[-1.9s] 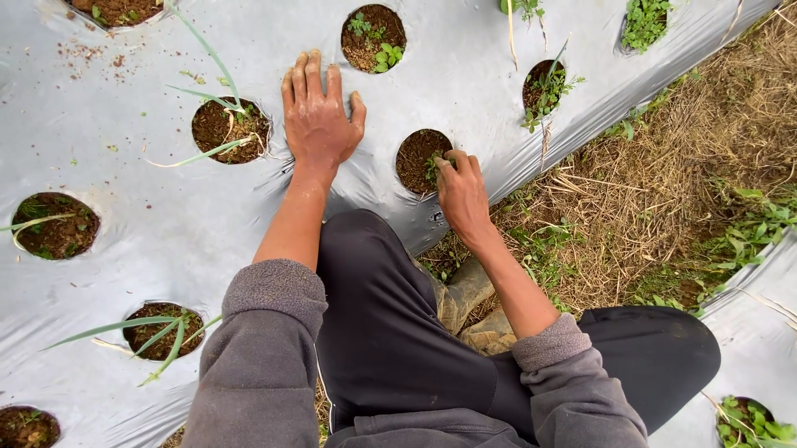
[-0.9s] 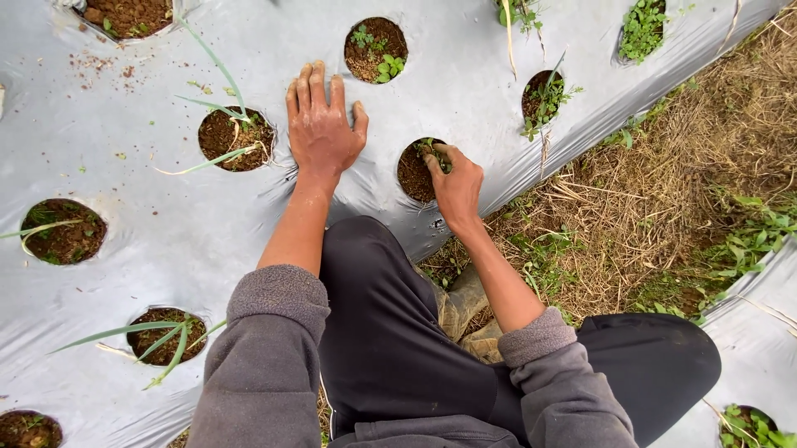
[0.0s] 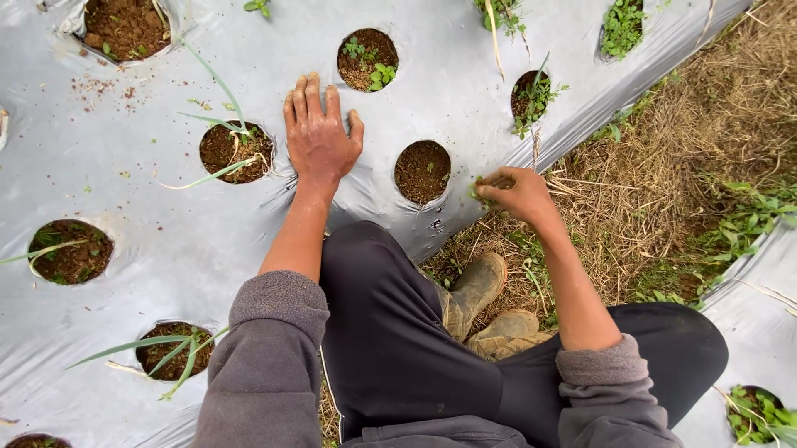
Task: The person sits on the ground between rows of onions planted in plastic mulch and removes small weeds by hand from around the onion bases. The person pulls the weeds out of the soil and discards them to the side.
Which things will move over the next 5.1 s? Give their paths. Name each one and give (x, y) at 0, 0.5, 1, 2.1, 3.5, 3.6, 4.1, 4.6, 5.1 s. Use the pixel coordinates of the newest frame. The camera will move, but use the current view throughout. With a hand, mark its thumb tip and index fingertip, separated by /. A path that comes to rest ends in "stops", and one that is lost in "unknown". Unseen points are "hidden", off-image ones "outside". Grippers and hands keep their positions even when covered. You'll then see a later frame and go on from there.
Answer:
bunch of thin leafy weeds: (536, 101) (536, 101) (533, 90) (543, 97) (528, 107) (529, 106) (548, 99) (539, 106) (532, 117)
left hand: (350, 110)/(330, 87) (369, 114)/(341, 88) (523, 167)/(508, 144) (516, 232)/(505, 230) (535, 253)/(525, 253) (534, 254)/(525, 253) (536, 254)/(526, 254) (531, 260)/(519, 259) (528, 252)/(517, 254)
right hand: (480, 191)/(481, 189) (501, 129)/(508, 117) (518, 110)/(533, 84) (539, 113)/(537, 103) (543, 121)/(530, 112) (544, 118)/(528, 107) (543, 104)/(543, 100) (538, 112)/(536, 104) (542, 124)/(529, 118)

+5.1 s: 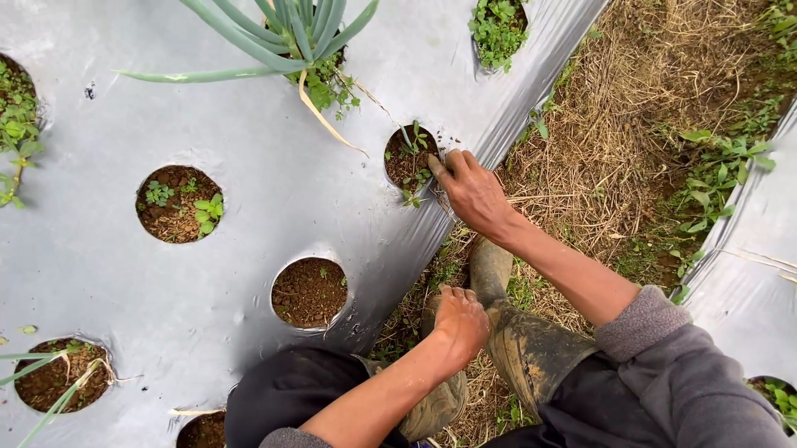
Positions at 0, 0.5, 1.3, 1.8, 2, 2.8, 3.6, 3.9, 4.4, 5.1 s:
bunch of thin leafy weeds: (432, 171) (458, 154) (427, 176) (428, 173) (442, 158) (424, 167) (427, 160) (410, 155) (412, 151) (453, 153)
left hand: (479, 317)/(471, 311) (483, 322)/(473, 314) (488, 324)/(477, 317) (489, 324)/(478, 318) (489, 324)/(478, 318) (489, 323)/(478, 318) (490, 324)/(480, 317) (489, 325)/(480, 317) (493, 325)/(483, 316) (487, 310)/(479, 307)
right hand: (449, 171)/(434, 163) (466, 160)/(448, 145) (425, 185)/(418, 169) (411, 183)/(418, 178) (428, 156)/(428, 154) (418, 189)/(417, 181) (426, 178)/(424, 171) (392, 161)/(393, 154) (398, 153)/(395, 156) (430, 152)/(436, 147)

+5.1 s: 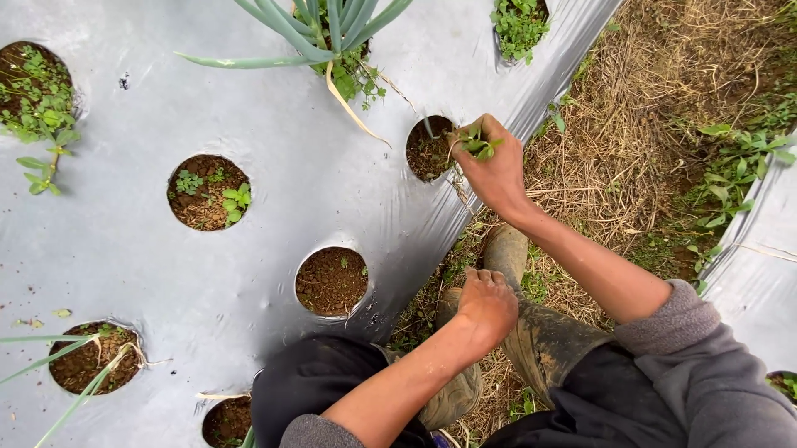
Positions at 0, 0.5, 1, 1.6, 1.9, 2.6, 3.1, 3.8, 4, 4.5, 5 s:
bunch of thin leafy weeds: (476, 143) (435, 174) (424, 156) hidden hidden hidden hidden hidden hidden hidden hidden
bunch of round-leaved weeds: (237, 202) (237, 202) (237, 202) (237, 202) (245, 197) (217, 146) (217, 154) (220, 136) (214, 154) (227, 128) (227, 143)
left hand: (506, 301)/(497, 299) (425, 242)/(414, 251) (370, 214)/(351, 225) (115, 176)/(117, 158) (34, 228)/(46, 204) (65, 198)/(73, 189) (229, 174)/(216, 148) (219, 191)/(216, 181) (215, 175)/(211, 157) (221, 194)/(226, 192) (230, 181)/(237, 174)
right hand: (453, 143)/(459, 137) (433, 174)/(422, 156) (433, 138)/(424, 134) (373, 222)/(371, 195) (254, 210)/(243, 181) (217, 143)/(229, 147) (222, 166)/(221, 150) (217, 142)/(220, 132) (212, 166)/(207, 151) (223, 133)/(224, 125) (221, 146)/(222, 138)

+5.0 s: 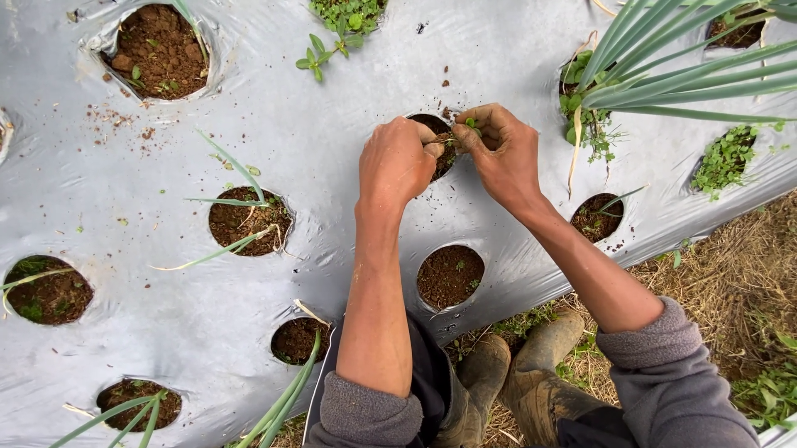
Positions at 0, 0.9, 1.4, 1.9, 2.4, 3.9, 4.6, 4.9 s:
bunch of round-leaved weeds: (468, 127) (454, 147) (431, 137) (433, 156) (434, 175) (419, 218) (298, 218) (292, 205)
left hand: (431, 152)/(436, 149) (377, 117)/(369, 106) (375, 116)/(369, 106) (380, 113)/(372, 107) (380, 112)/(372, 105) (275, 138)/(263, 168) (165, 188)/(147, 186) (167, 191)/(147, 188)
right hand: (457, 125)/(460, 119) (435, 145)/(432, 142) (413, 129)/(411, 124) (415, 155)/(412, 143) (421, 184)/(411, 177) (401, 222)/(393, 217) (296, 215)/(291, 203) (296, 199)/(291, 196)

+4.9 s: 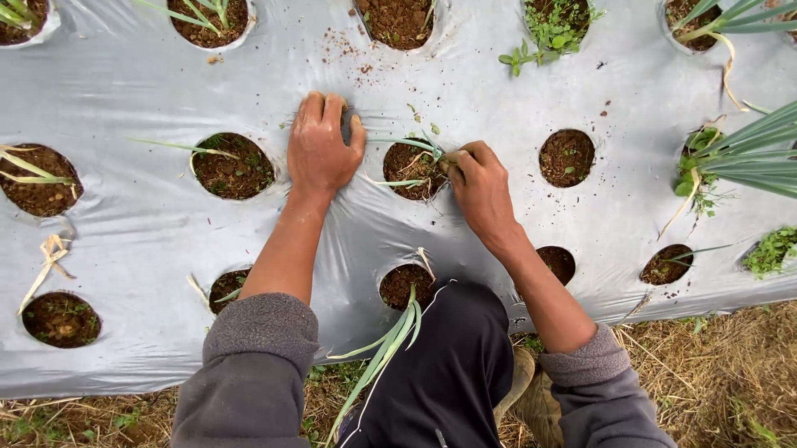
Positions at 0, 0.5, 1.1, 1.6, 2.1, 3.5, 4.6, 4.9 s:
bunch of round-leaved weeds: (451, 167) (448, 180) (428, 173) (464, 197) (447, 205) (426, 202) (446, 189) (474, 189)
right hand: (450, 164)/(448, 160) (441, 171)/(439, 169) (430, 169)/(426, 163) (466, 173)/(456, 166) (438, 168)/(424, 162) (429, 158)/(418, 162) (442, 183)/(438, 182) (485, 168)/(476, 168)

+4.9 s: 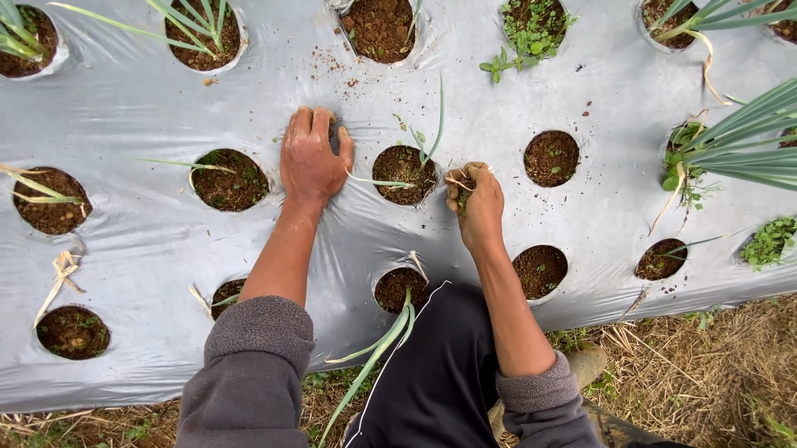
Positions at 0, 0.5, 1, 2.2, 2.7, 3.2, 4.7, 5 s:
bunch of round-leaved weeds: (462, 193) (541, 75) (581, 20) (560, 31) (545, 15) outside (533, 24) (539, 15)
long-stemmed leafy weed: (501, 65) (501, 65) outside (549, 13) (531, 11) outside (517, 12) (524, 2)
right hand: (471, 172)/(463, 173) (528, 70)/(548, 45) (577, 12)/(561, 34) (567, 39)/(562, 29) (556, 29)/(552, 25) outside (525, 34)/(545, 23) (543, 21)/(548, 15)

